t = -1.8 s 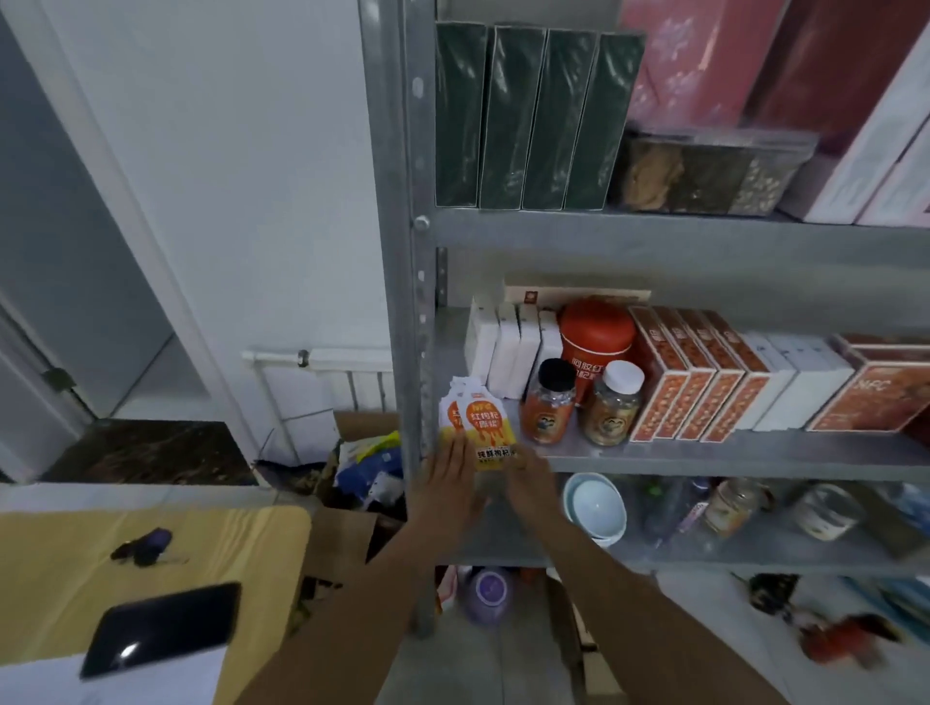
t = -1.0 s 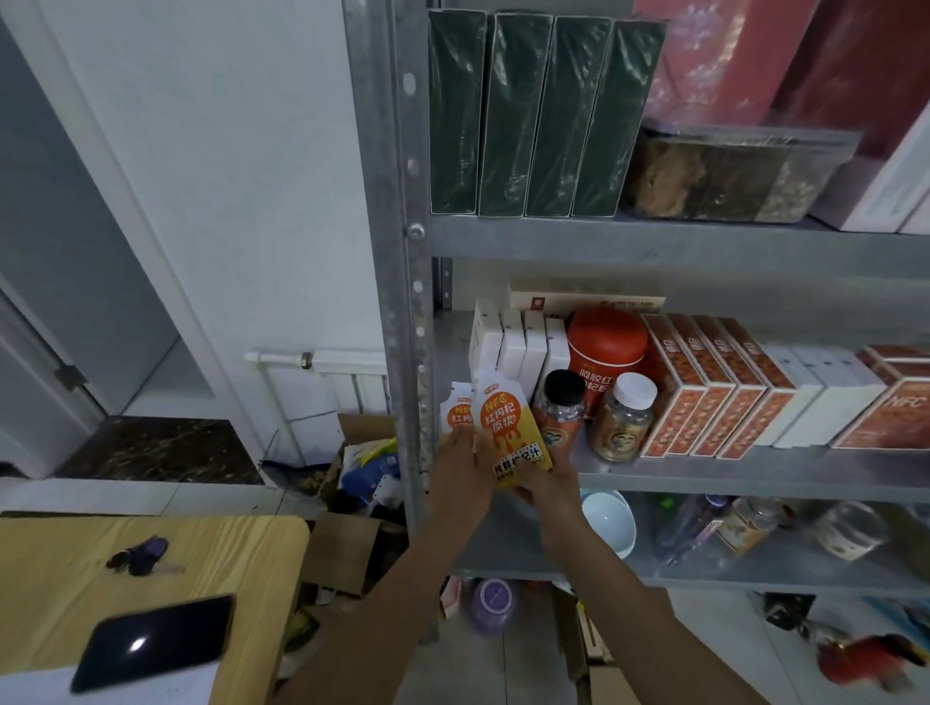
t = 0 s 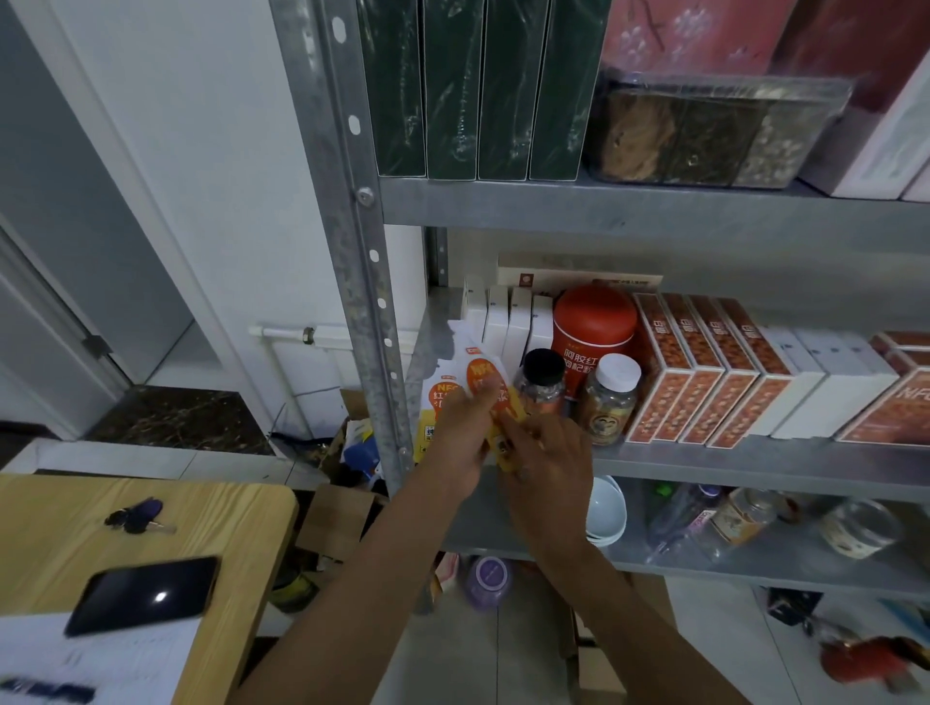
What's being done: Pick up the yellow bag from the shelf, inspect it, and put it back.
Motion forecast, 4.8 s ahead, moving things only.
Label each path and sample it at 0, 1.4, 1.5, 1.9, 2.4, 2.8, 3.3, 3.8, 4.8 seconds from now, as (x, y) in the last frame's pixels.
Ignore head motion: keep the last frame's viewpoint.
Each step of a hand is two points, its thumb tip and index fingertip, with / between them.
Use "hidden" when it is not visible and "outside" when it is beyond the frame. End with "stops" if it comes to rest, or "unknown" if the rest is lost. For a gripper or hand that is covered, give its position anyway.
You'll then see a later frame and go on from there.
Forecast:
yellow and white juice pouch: (487, 392) (470, 422) (464, 422) (475, 444) (475, 444) (475, 444) hidden hidden hidden
yellow and white juice pouch: (439, 407) (439, 407) (439, 407) (440, 418) (471, 420) (492, 403) (476, 438) (493, 426) (487, 424)
left hand: (491, 374)/(500, 382) (443, 455)/(453, 427) (438, 478)/(448, 443) (435, 423)/(434, 399) (449, 433)/(427, 407) (472, 460)/(471, 418) (471, 426)/(468, 420) (451, 402)/(464, 409) (433, 502)/(450, 441)
right hand: (502, 449)/(506, 412) (503, 526)/(499, 464) (494, 499)/(494, 441) (501, 490)/(489, 426) (495, 416)/(497, 395) (489, 395)/(509, 371) (495, 429)/(491, 425) (491, 460)/(495, 454) (474, 462)/(482, 424)

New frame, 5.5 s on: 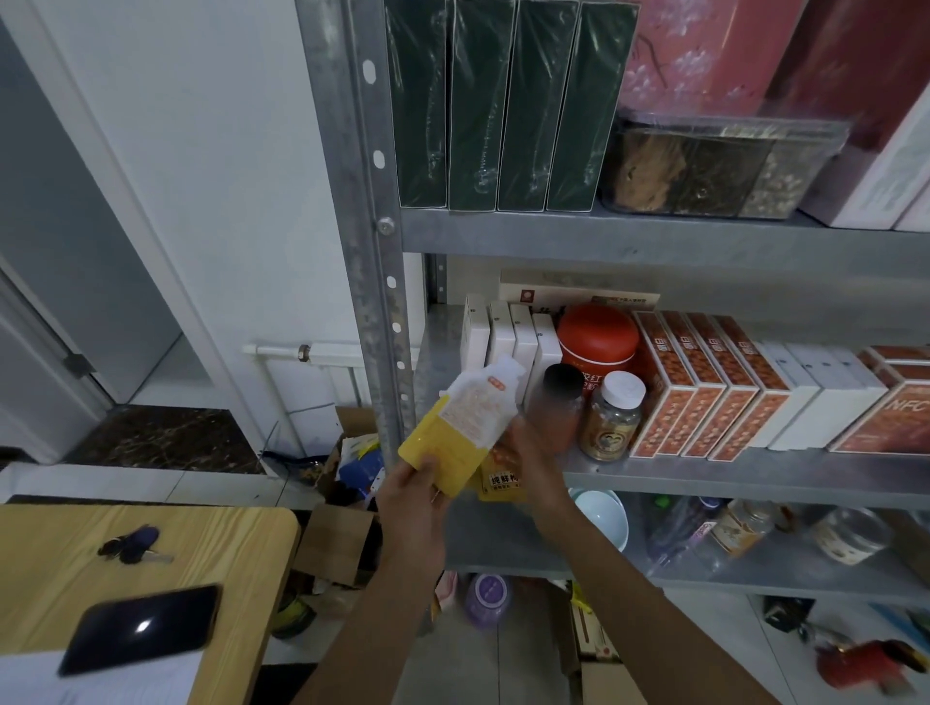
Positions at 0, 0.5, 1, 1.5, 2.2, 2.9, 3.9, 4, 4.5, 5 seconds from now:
yellow and white juice pouch: (464, 426) (495, 455) (500, 439) (540, 487) (521, 437) (513, 434) (513, 434) (513, 434) hidden hidden
yellow and white juice pouch: hidden (449, 428) (449, 428) (449, 428) (449, 428) (449, 430) (522, 461) (529, 449) (515, 441) (513, 440)
left hand: (433, 458)/(435, 440) (466, 462)/(463, 460) (469, 473)/(465, 442) (480, 441)/(480, 443) (476, 434)/(470, 422) (434, 487)/(439, 426) (517, 482)/(488, 478) (518, 492)/(492, 463) (502, 468)/(510, 460) (507, 462)/(505, 456)
right hand: (510, 415)/(487, 416) (485, 442)/(491, 427) (494, 409)/(492, 414) (506, 466)/(510, 450) (513, 548)/(496, 480) (490, 459)/(492, 442) (511, 428)/(514, 410) (522, 415)/(523, 405) (507, 413)/(511, 408) (518, 418)/(523, 412)

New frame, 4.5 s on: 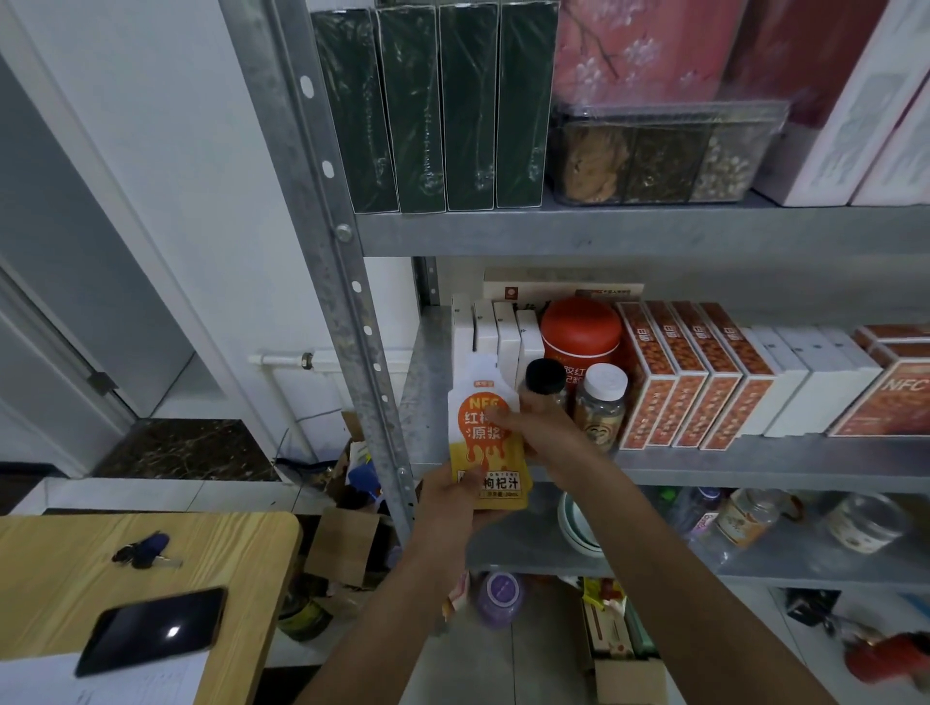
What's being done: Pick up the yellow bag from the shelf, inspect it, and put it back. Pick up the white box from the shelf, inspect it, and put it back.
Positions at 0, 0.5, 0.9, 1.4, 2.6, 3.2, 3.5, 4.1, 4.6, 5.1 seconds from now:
yellow and white juice pouch: (487, 436) (489, 436) (488, 444) (482, 454) (442, 428) (432, 433) (430, 433) (425, 428) stops
left hand: (479, 464)/(489, 455) (489, 458)/(488, 453) (470, 461)/(469, 464) (486, 490)/(473, 455) (428, 451)/(427, 445) (380, 401)/(332, 367) (408, 343)/(378, 296) stops
right hand: (484, 410)/(491, 404) (499, 415)/(506, 408) (513, 452)/(510, 459) (483, 477)/(503, 447) (460, 456)/(460, 443) (461, 470)/(455, 439) (455, 465)/(450, 441) (453, 344)/(464, 308) (451, 341)/(457, 320) (457, 352)/(465, 328)

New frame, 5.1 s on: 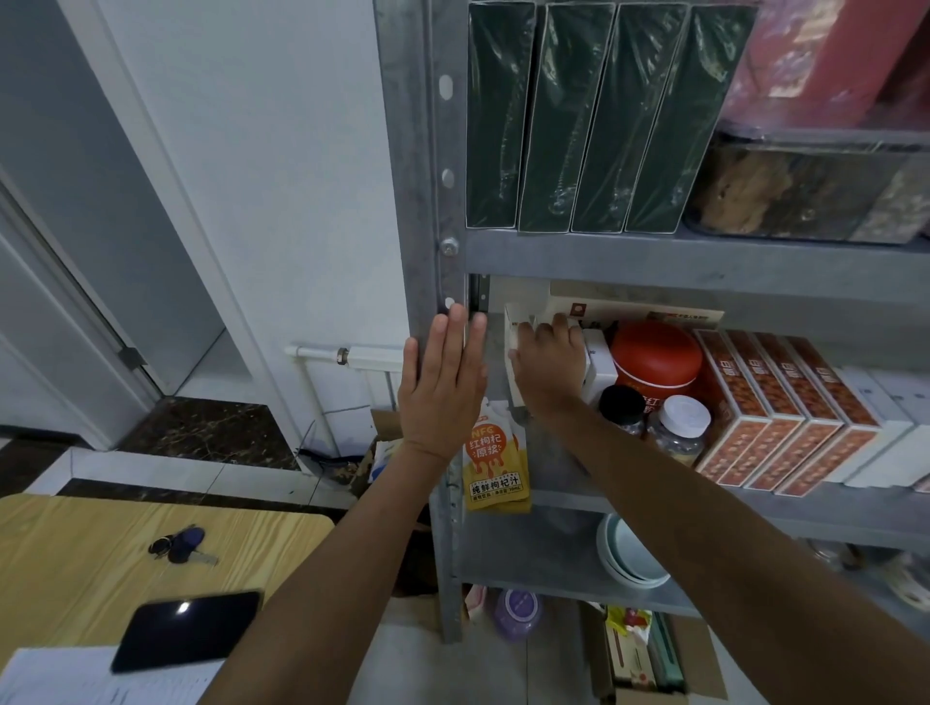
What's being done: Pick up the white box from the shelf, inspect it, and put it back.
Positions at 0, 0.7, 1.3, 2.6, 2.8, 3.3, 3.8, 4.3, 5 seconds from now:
white box with blue print: (517, 353) (581, 408) (654, 465) (642, 483) (636, 486) (620, 476) (606, 465) (589, 457) (577, 438)
left hand: (482, 358)/(468, 315) (595, 477)/(528, 396) (658, 538)/(587, 446) (579, 499)/(595, 510) (570, 503)/(596, 533) (575, 497)/(572, 473) (564, 495)/(566, 484) (500, 444)/(483, 417) (472, 375)/(430, 335)
right hand: (519, 369)/(530, 344) (643, 391)/(645, 373) (712, 424)/(662, 405) (670, 482)/(675, 397) (677, 490)/(677, 433) (664, 459)/(660, 439) (644, 481)/(662, 415) (599, 475)/(624, 415) (571, 465)/(598, 416)

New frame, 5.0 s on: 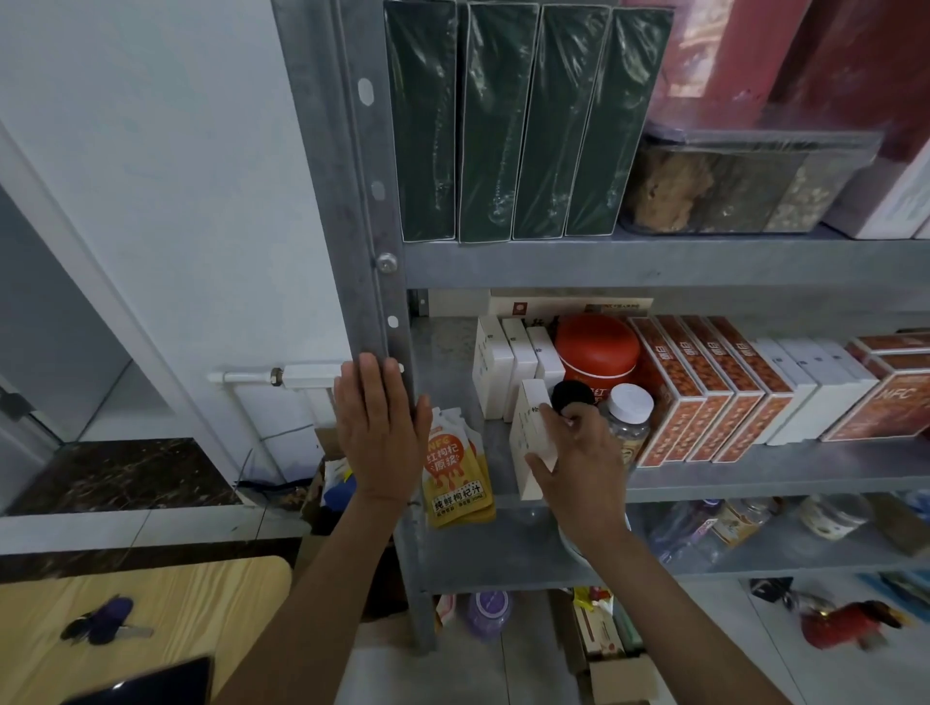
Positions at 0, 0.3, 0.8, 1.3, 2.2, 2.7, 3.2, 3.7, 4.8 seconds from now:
white box with blue print: (533, 438) (531, 438) (539, 456) stops
white box with blue print: (491, 368) (491, 368) (487, 368) (480, 366) (507, 391) (525, 412) (536, 431) (541, 425) (546, 422)
left hand: (423, 391)/(375, 355) (422, 399)/(386, 360) (421, 399)/(387, 358) (422, 398)/(383, 359) (427, 412)/(385, 365) (544, 498)/(478, 403) (478, 472)/(558, 465) (578, 506)/(485, 407) (536, 463)/(472, 393)
right hand: (531, 466)/(551, 414) (529, 442)/(553, 397) (487, 358)/(507, 329) (483, 359)/(494, 329) (553, 361)/(555, 336) (583, 361)/(570, 347) (558, 371)/(536, 353) (565, 371)/(558, 373) (566, 386)/(559, 376)

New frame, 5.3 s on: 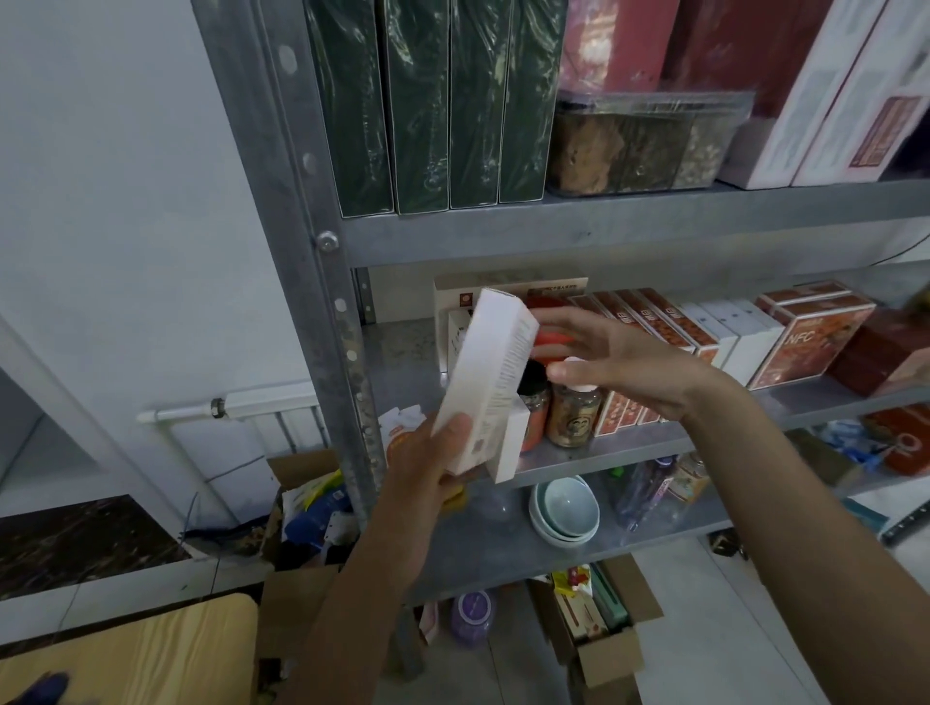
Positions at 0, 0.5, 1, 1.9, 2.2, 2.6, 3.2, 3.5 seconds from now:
white box with blue print: (509, 442) (509, 442) (509, 442) (509, 442) (509, 442) (509, 442) (497, 391) (496, 389)
white box with blue print: (484, 381) (490, 409) (474, 423) (482, 425) (480, 418) (470, 413) (465, 408) (465, 407)
left hand: (494, 419)/(478, 397) (426, 433)/(468, 423) (505, 477)/(461, 415) (387, 416)/(340, 366) (368, 384)/(339, 350) stops
right hand: (541, 374)/(520, 326) (547, 367)/(563, 359) (523, 399)/(552, 404) (516, 433)/(523, 408) (495, 430)/(526, 422) (481, 420)/(496, 383) (456, 422)/(476, 381) (449, 419)/(477, 381)

